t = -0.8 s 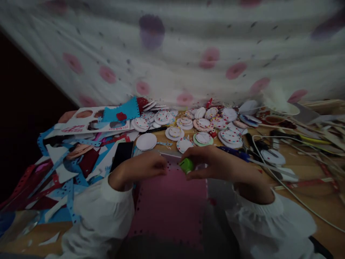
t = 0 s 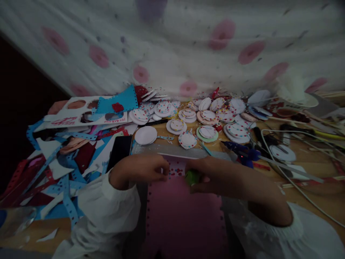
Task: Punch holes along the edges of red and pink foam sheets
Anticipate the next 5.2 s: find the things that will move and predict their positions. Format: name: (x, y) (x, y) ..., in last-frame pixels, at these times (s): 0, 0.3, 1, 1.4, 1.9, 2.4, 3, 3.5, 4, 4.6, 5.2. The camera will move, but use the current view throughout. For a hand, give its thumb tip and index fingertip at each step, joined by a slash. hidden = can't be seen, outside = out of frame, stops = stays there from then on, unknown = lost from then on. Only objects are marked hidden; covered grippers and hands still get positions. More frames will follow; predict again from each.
pink foam sheet: (185, 216) (178, 198) (174, 204) (172, 209) (168, 242) (174, 253) (179, 226) (183, 220) (188, 223) (191, 224) (194, 228)
small green hole punch: (191, 177) (189, 167) (180, 165) (178, 170) (169, 186) (169, 191) (149, 185) (152, 179) (157, 177) (161, 180) (164, 183)
left hand: (164, 178)/(164, 181) (170, 164)/(168, 168) (166, 169)/(166, 176) (166, 168)/(169, 177) (161, 185)/(165, 182) (177, 211)/(173, 188) (152, 194)/(146, 178) (154, 184)/(152, 170) (155, 177)/(156, 168) (161, 186)/(159, 171) (167, 194)/(162, 174)
right hand: (194, 189)/(187, 180) (189, 180)/(188, 170) (179, 176)/(175, 168) (178, 181)/(169, 168) (173, 197)/(163, 186) (170, 208)/(164, 183) (188, 187)/(187, 182) (181, 175)/(183, 180) (183, 178)/(183, 184) (184, 178)/(182, 186) (185, 181)/(183, 188)

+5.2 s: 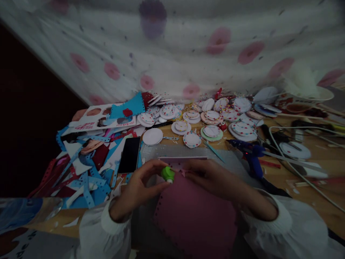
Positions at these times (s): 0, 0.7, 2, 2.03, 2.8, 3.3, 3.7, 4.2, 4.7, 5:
pink foam sheet: (195, 214) (198, 217) (195, 217) (195, 217) (194, 217) (201, 221) (201, 215) stops
small green hole punch: (168, 174) (170, 177) (170, 177) (170, 177) (171, 174) (178, 174) (177, 172) (174, 178) (175, 175) (175, 174)
left hand: (170, 183)/(166, 167) (173, 183)/(174, 169) (177, 190)/(174, 173) (177, 190)/(174, 173) (179, 181)/(177, 173) (185, 181)/(185, 173) (186, 181)/(183, 170) (182, 188)/(180, 173) (185, 184)/(182, 172) (184, 182)/(181, 172)
right hand: (187, 174)/(186, 180) (187, 177)/(187, 184) (182, 178)/(183, 186) (182, 178)/(184, 186) (182, 180)/(181, 180) (183, 186)/(172, 171) (194, 180)/(190, 181) (189, 174)/(189, 181) (186, 174)/(188, 181) (186, 174)/(187, 181)

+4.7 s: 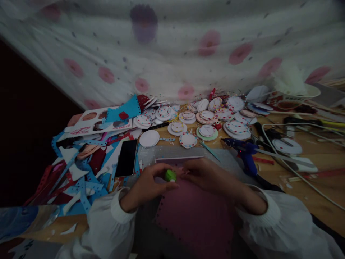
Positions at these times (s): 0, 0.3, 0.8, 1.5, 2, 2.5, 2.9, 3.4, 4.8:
left hand: (180, 185)/(178, 173) (180, 182)/(177, 172) (179, 184)/(177, 176) (177, 186)/(175, 173) (178, 182)/(175, 174) (178, 184)/(178, 176) (178, 189)/(176, 176) (179, 191)/(177, 178) (178, 192)/(177, 178)
right hand: (182, 174)/(184, 181) (181, 174)/(183, 181) (179, 190)/(172, 174) (188, 171)/(191, 178) (186, 171)/(188, 178) (178, 188)/(172, 172) (190, 173)/(187, 177) (187, 174)/(185, 178) (190, 169)/(190, 174)

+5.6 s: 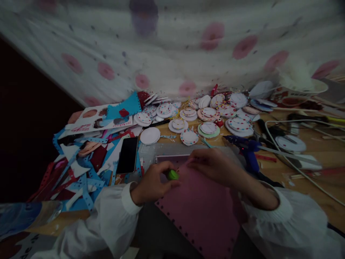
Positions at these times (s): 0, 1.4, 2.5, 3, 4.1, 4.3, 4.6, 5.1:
pink foam sheet: (199, 204) (194, 177) (198, 201) (198, 216) (177, 216) (180, 227) (185, 237) (187, 238)
small green hole punch: (172, 174) (141, 165) hidden (162, 154) hidden hidden (149, 160) (149, 160)
left hand: (182, 183)/(177, 176) (143, 172)/(151, 161) (162, 164)/(155, 173) (167, 160)/(177, 157) (147, 170)/(154, 161) (144, 173)/(151, 161) (164, 198)/(169, 187) (171, 199)/(174, 195)
right hand: (194, 164)/(188, 168) (199, 145)/(198, 148) (210, 164)/(209, 166) (208, 173)/(210, 177) (199, 184)/(196, 180) (202, 193)/(198, 184) (201, 196)/(193, 188) (191, 194)/(184, 190)

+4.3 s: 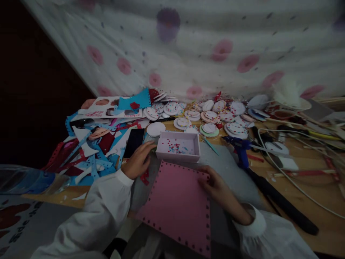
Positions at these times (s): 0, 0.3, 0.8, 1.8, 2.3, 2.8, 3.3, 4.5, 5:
pink foam sheet: (178, 203) (182, 209) (183, 211) (183, 211) (182, 210) (184, 210) (176, 207) (163, 186) (162, 181)
white box of confetti: (178, 146) (178, 146) (178, 146) (178, 146) (178, 146) (178, 146) (177, 146) (184, 127) (183, 128)
black corded heat tool: (282, 203) (282, 203) (282, 203) (282, 203) (282, 203) (282, 203) (282, 203) (282, 203) (272, 195)
left hand: (150, 157)/(158, 148) (167, 178)/(172, 170) (173, 179)/(175, 178) (175, 191)/(179, 178) (170, 198)/(171, 179) (171, 198)/(170, 179) (167, 189)/(169, 173) (174, 191)/(180, 162) (188, 192)/(179, 160)
right hand: (199, 177)/(196, 171) (198, 179)/(192, 173) (189, 179)/(183, 176) (190, 191)/(181, 179) (194, 195)/(194, 176) (198, 192)/(196, 177) (192, 158)/(191, 154) (184, 144)/(183, 141) (261, 191)/(265, 184)

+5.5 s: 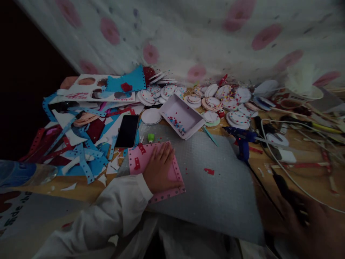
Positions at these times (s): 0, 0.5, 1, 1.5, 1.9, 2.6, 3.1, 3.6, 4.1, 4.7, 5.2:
black corded heat tool: (246, 200) (221, 212) (206, 214) (210, 212) (209, 215) (209, 214) (208, 210) (212, 200) (214, 206) (210, 204) (208, 197)
left hand: (184, 185)/(175, 149) (184, 180)/(172, 146) (181, 172)/(172, 145) (183, 178)/(171, 145) (183, 177)/(172, 145) (185, 182)/(172, 146) (184, 179)/(172, 146) (183, 178)/(173, 146) (178, 180)/(174, 146) (182, 175)/(173, 146) (182, 175)/(173, 147)

